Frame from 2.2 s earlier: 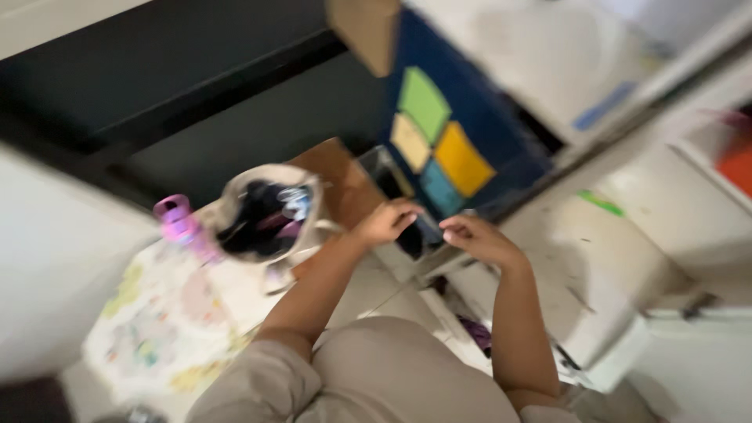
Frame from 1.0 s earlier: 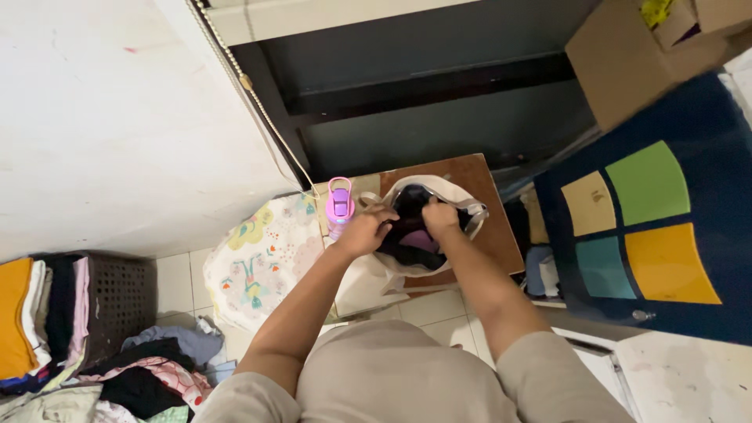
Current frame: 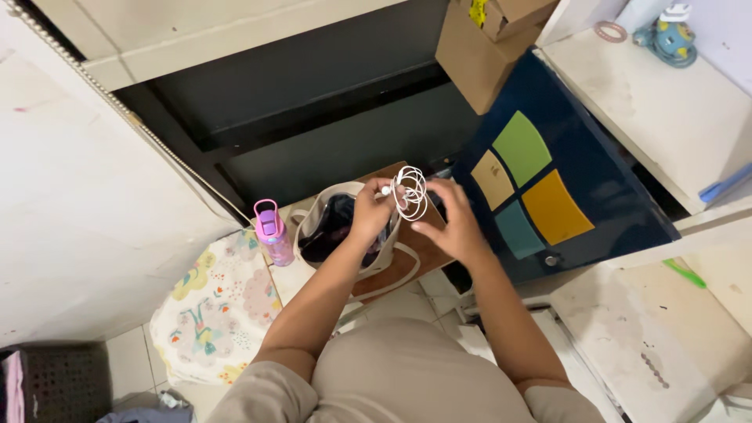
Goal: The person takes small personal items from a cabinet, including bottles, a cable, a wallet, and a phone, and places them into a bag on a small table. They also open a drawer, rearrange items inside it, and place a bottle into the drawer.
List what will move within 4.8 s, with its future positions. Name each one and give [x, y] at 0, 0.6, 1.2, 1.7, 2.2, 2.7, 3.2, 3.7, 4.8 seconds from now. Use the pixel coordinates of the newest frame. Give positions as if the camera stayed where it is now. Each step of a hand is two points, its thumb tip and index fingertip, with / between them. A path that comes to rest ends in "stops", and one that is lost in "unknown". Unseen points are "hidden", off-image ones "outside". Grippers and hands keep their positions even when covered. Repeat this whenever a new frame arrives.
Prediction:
white wired earphones: [408, 193] [419, 203] [425, 214] [511, 256] [661, 313] [697, 352] [727, 360] [711, 347] [690, 339]
left hand: [402, 189]/[398, 185] [419, 198]/[421, 188] [419, 207]/[427, 197] [507, 255]/[515, 235] [634, 292]/[635, 285] [729, 332]/[741, 330] [729, 345]/[733, 341] [716, 322]/[718, 324] [714, 330]/[729, 325]
right hand: [417, 224]/[429, 188] [431, 212]/[431, 210] [432, 221]/[439, 208] [525, 260]/[543, 236] [734, 338]/[726, 337] [727, 360]/[733, 359] outside outside [711, 352]/[732, 341]

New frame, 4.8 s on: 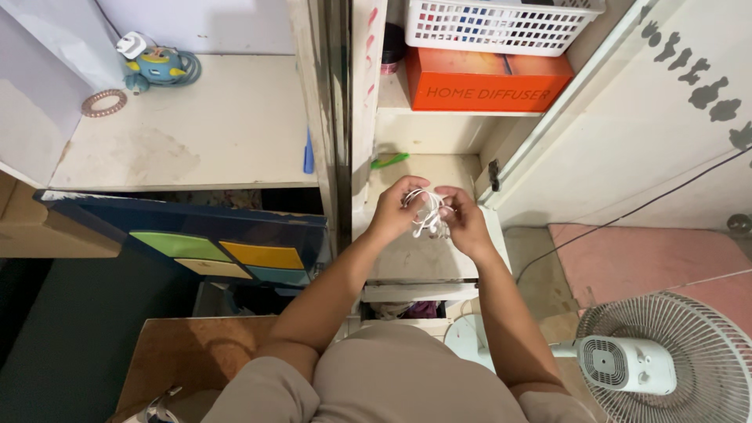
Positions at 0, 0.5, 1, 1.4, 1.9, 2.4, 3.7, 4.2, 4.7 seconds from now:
left hand: [426, 197]/[428, 185] [424, 207]/[421, 196] [424, 205]/[426, 184] [418, 195]/[415, 165] [417, 199]/[416, 164] [428, 216]/[433, 212] [424, 194]/[431, 200] [411, 188]/[419, 190] [423, 195]/[432, 203]
right hand: [440, 209]/[438, 191] [454, 204]/[451, 188] [447, 210]/[445, 211] [453, 210]/[457, 198] [440, 214]/[436, 212] [440, 214]/[441, 212] [452, 198]/[448, 198] [449, 207]/[448, 206] [440, 211]/[433, 205]

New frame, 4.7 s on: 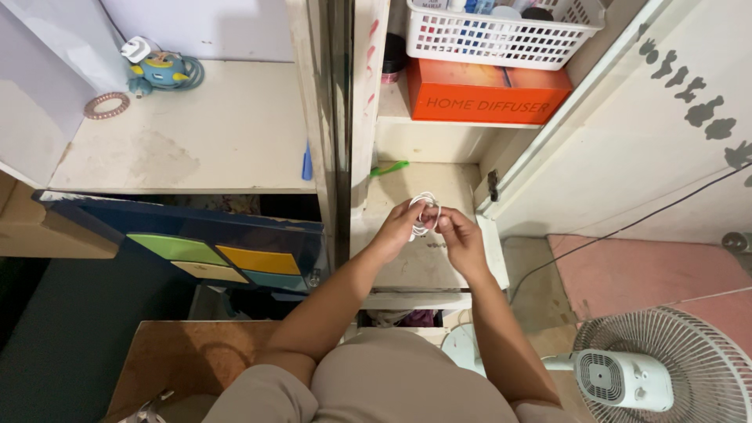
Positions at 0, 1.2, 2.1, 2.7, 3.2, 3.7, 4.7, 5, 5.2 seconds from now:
white wired earphones: [423, 215] [418, 121] [466, 95] hidden hidden hidden hidden hidden hidden
orange home diffuser box drawer: [488, 100] [487, 101] [495, 120] [494, 122] [491, 99] [481, 96] stops
left hand: [422, 204]/[431, 212] [414, 114]/[410, 107] [468, 87]/[470, 80] [442, 88]/[445, 88] [424, 120]/[427, 107] [329, 315]/[331, 302] outside stops
right hand: [439, 220]/[432, 214] [477, 104]/[486, 77] [485, 124]/[492, 112] [491, 126]/[499, 110] [458, 140]/[476, 99] [355, 279]/[347, 275] [151, 422]/outside outside outside

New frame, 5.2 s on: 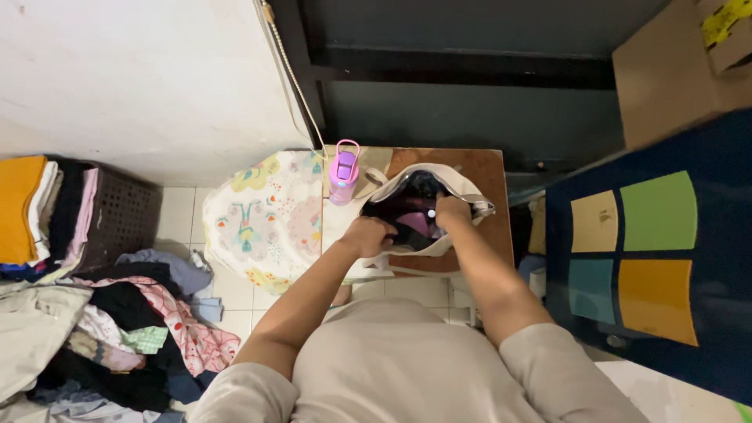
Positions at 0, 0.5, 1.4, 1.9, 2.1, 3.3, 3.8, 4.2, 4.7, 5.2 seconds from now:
blue and white plastic packet: [442, 200] [436, 183] [537, 304] outside outside outside outside outside stops
left hand: [390, 244]/[394, 234] [415, 221]/[421, 178] [546, 292]/[550, 290] [660, 421]/[662, 412] outside outside outside outside [622, 399]/[640, 400] [493, 237]/[504, 231]
right hand: [440, 205]/[440, 196] [438, 184]/[448, 159] [560, 295]/[574, 294] outside outside unknown

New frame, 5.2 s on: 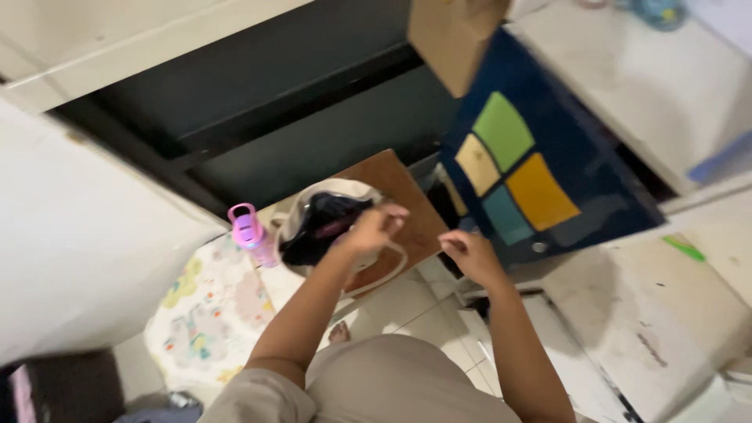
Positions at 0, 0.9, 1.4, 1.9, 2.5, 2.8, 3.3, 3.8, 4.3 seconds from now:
pink lip gloss tube with white cap: hidden hidden hidden [339, 200] [403, 211] [473, 230] outside outside outside
left hand: [399, 222]/[405, 212] [336, 281]/[348, 268] [328, 269]/[332, 258] [332, 216]/[326, 198] [397, 204]/[408, 208] [463, 233]/[471, 227] [649, 277]/[672, 251] outside outside
right hand: [443, 245]/[443, 238] [356, 228]/[356, 230] [344, 228]/[345, 233] [349, 182]/[348, 187] [417, 187]/[421, 205] [494, 222]/[490, 240] outside outside outside

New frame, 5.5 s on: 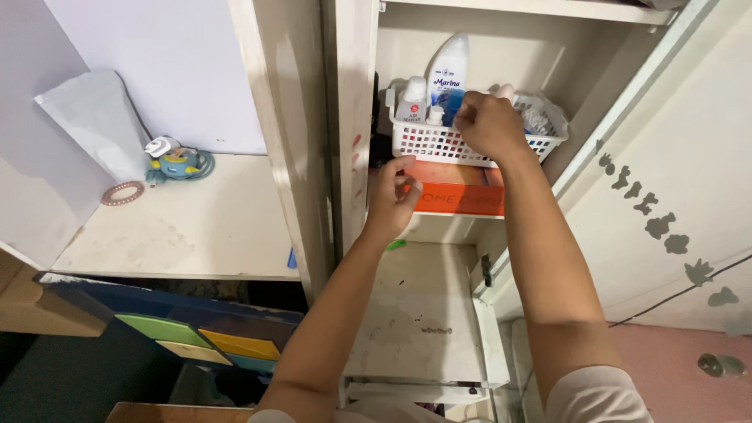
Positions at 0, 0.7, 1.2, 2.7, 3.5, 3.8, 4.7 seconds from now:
small pink pouch wallet: hidden hidden hidden outside outside [111, 415] [74, 243]
left hand: [420, 186]/[411, 160] [359, 353]/[364, 337] outside outside outside [128, 360]/[142, 342] [101, 318]/[133, 306]
right hand: [460, 121]/[463, 119] [389, 328]/[378, 326] outside outside outside [174, 385]/[104, 380] [121, 243]/[108, 210]

